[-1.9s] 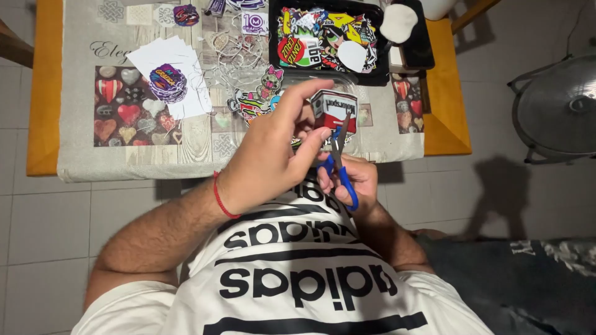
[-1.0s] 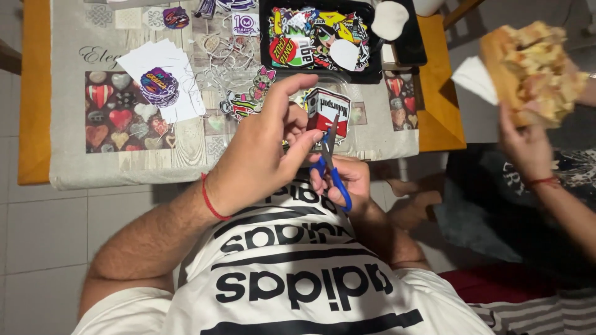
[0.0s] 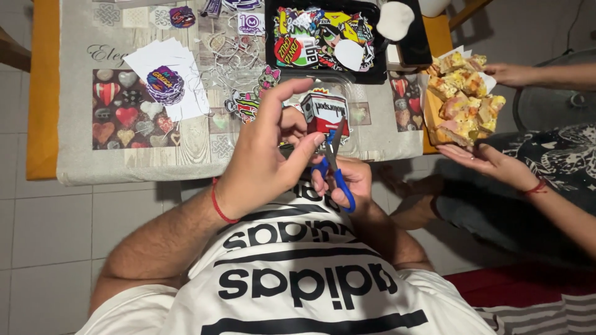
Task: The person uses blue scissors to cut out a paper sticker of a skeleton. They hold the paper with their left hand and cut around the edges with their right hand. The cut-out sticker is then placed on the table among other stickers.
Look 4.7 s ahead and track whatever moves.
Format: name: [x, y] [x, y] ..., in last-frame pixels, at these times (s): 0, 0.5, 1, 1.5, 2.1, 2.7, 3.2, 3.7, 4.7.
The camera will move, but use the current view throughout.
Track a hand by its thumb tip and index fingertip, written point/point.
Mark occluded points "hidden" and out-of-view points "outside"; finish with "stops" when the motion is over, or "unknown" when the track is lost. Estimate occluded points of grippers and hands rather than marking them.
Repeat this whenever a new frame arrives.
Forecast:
red and white Motorsport sticker: [326, 116] [329, 123] [329, 123] [322, 125] [318, 128] [321, 131] [318, 131] [320, 132] [324, 145]
left hand: [318, 134]/[307, 86] [320, 141]/[310, 92] [317, 141]/[312, 91] [318, 143]/[304, 95] [323, 146]/[315, 106] [322, 149]/[316, 102] [319, 150]/[319, 107] [322, 149]/[324, 112] [320, 144]/[319, 136]

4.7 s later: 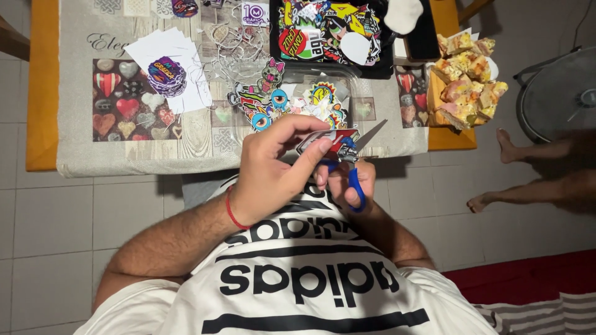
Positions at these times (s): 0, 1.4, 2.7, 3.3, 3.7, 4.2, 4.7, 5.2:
blue-handled scissors: [348, 163] [345, 155] [341, 152] [335, 156] [337, 162] [339, 160] [339, 159] [337, 155]
red and white Motorsport sticker: [331, 141] [331, 141] [320, 126] [314, 118] [317, 127] [318, 129] [318, 129] [312, 123]
left hand: [326, 140]/[325, 132] [336, 146]/[334, 127] [310, 124]/[302, 100] [309, 110]/[295, 84] [312, 122]/[300, 92] [318, 124]/[307, 95] [315, 123]/[303, 97] [317, 130]/[315, 126]
right hand: [348, 192]/[325, 185] [337, 180]/[322, 176] [331, 178]/[322, 179] [325, 182]/[317, 175] [334, 187]/[315, 180] [332, 184]/[317, 181] [328, 181]/[317, 181] [324, 179]/[314, 181]

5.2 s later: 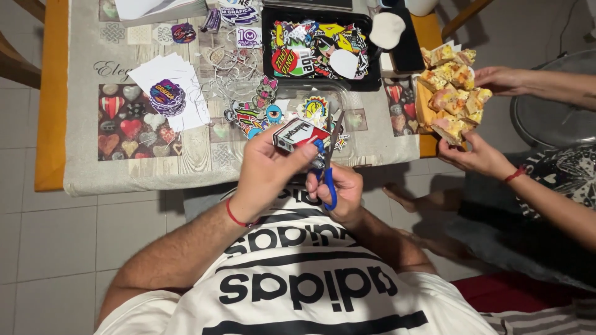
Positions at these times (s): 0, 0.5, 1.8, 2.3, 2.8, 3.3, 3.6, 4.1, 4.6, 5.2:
red and white Motorsport sticker: [302, 137] [305, 129] [302, 123] [302, 124] [309, 132] [308, 131] [306, 131] [310, 133] [314, 142] [315, 145]
left hand: [306, 144]/[305, 140] [308, 139]/[304, 155] [297, 134]/[283, 155] [299, 134]/[286, 154] [304, 142]/[288, 160] [307, 141]/[288, 161] [304, 141]/[286, 160] [303, 144]/[292, 158] [309, 153]/[296, 166] [310, 155]/[294, 168]
right hand: [315, 189]/[307, 191] [322, 187]/[307, 162] [316, 189]/[307, 167] [313, 191]/[305, 169] [315, 189]/[303, 175] [312, 185]/[303, 173] [311, 187]/[305, 171] [312, 188]/[308, 167] [323, 185]/[315, 187] [327, 182]/[314, 174]

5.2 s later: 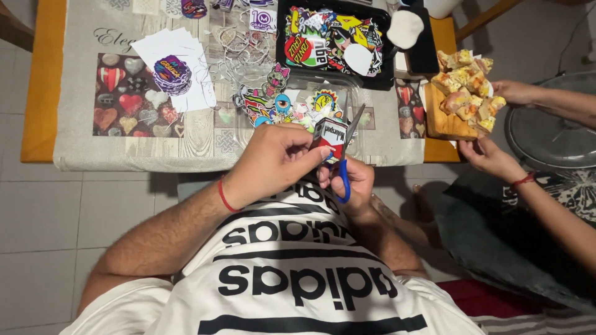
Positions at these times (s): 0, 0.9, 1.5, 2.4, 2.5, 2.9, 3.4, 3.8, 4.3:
red and white Motorsport sticker: [329, 140] [324, 131] [320, 130] [317, 131] [318, 133] [320, 133] [321, 134] [321, 134] [322, 127]
left hand: [323, 150]/[304, 162] [314, 140]/[315, 136] [307, 128]/[309, 130] [304, 125]/[307, 131] [306, 130]/[309, 134] [307, 130]/[310, 134] [308, 131]/[312, 135] [308, 132]/[312, 135] [318, 140]/[315, 135]
right hand: [335, 179]/[321, 169] [324, 179]/[317, 176] [326, 183]/[316, 157] [323, 184]/[317, 160] [327, 183]/[317, 159] [327, 183]/[316, 168] [322, 180]/[316, 174] [320, 179]/[317, 179] [320, 173]/[317, 161]

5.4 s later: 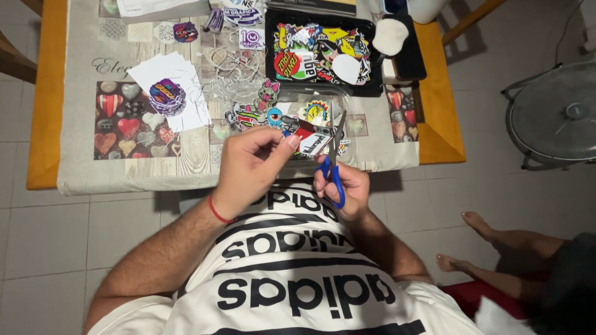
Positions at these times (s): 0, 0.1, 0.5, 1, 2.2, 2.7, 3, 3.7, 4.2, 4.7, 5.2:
blue-handled scissors: [332, 163] [331, 164] [329, 165] [326, 168] [327, 164] [333, 157] [380, 134] [403, 120] [396, 126] [394, 132] [384, 130]
red and white Motorsport sticker: [308, 137] [307, 137] [304, 137] [298, 137] [304, 142] [301, 131] [286, 134] [299, 63] [296, 68] stops
thin white paper trimming: hidden hidden hidden hidden hidden hidden [288, 175] [288, 175] [281, 175] [274, 175] hidden
left hand: [295, 137]/[289, 154] [294, 137]/[289, 153] [291, 133]/[284, 149] [284, 131]/[274, 147] [292, 139]/[286, 155] [289, 132]/[283, 144] [275, 134]/[268, 132] [304, 69]/[289, 45] [297, 169]/[295, 168] [281, 137]/[288, 138] [265, 84]/[272, 79]
right hand: [326, 185]/[314, 163] [325, 185]/[315, 163] [322, 187]/[314, 165] [322, 195]/[313, 171] [324, 186]/[309, 166] [322, 172]/[319, 152] [359, 147]/[375, 123] [387, 136]/[409, 118] [397, 144]/[402, 126] [401, 145]/[400, 129] [395, 144]/[390, 135]

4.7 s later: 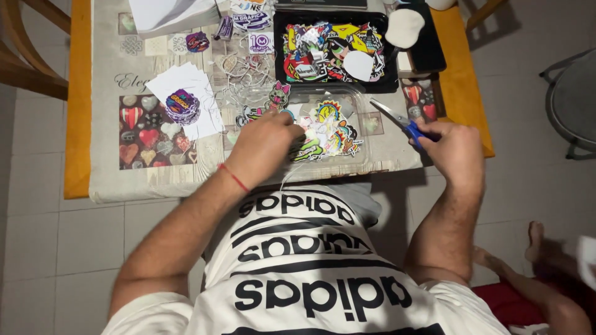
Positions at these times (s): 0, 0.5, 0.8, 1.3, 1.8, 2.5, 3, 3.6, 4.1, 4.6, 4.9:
blue-handled scissors: [409, 128] [399, 126] [394, 126] [396, 125] [392, 122] [387, 121] stops
white rounded pad: [405, 28] [405, 28] [405, 28] [405, 28] [405, 28] [405, 28] [405, 28] [405, 28] [398, 26] [448, 6] [488, 8]
left hand: [291, 138]/[298, 139] [270, 86]/[277, 81] [201, 30]/[209, 24] [250, 70]/[260, 71] [287, 128]/[286, 124] [306, 147]/[304, 128] [310, 153]/[302, 127] [309, 150]/[301, 128] [308, 153]/[304, 132] stops
right hand: [419, 141]/[417, 124] [412, 140]/[407, 131] [404, 144]/[399, 133] [402, 140]/[401, 124] [401, 136]/[399, 125] [397, 133]/[395, 121] [414, 50]/[453, 24] [405, 47]/[424, 41] [412, 16]/[415, 16] [468, 6]/outside [508, 12]/[513, 4]

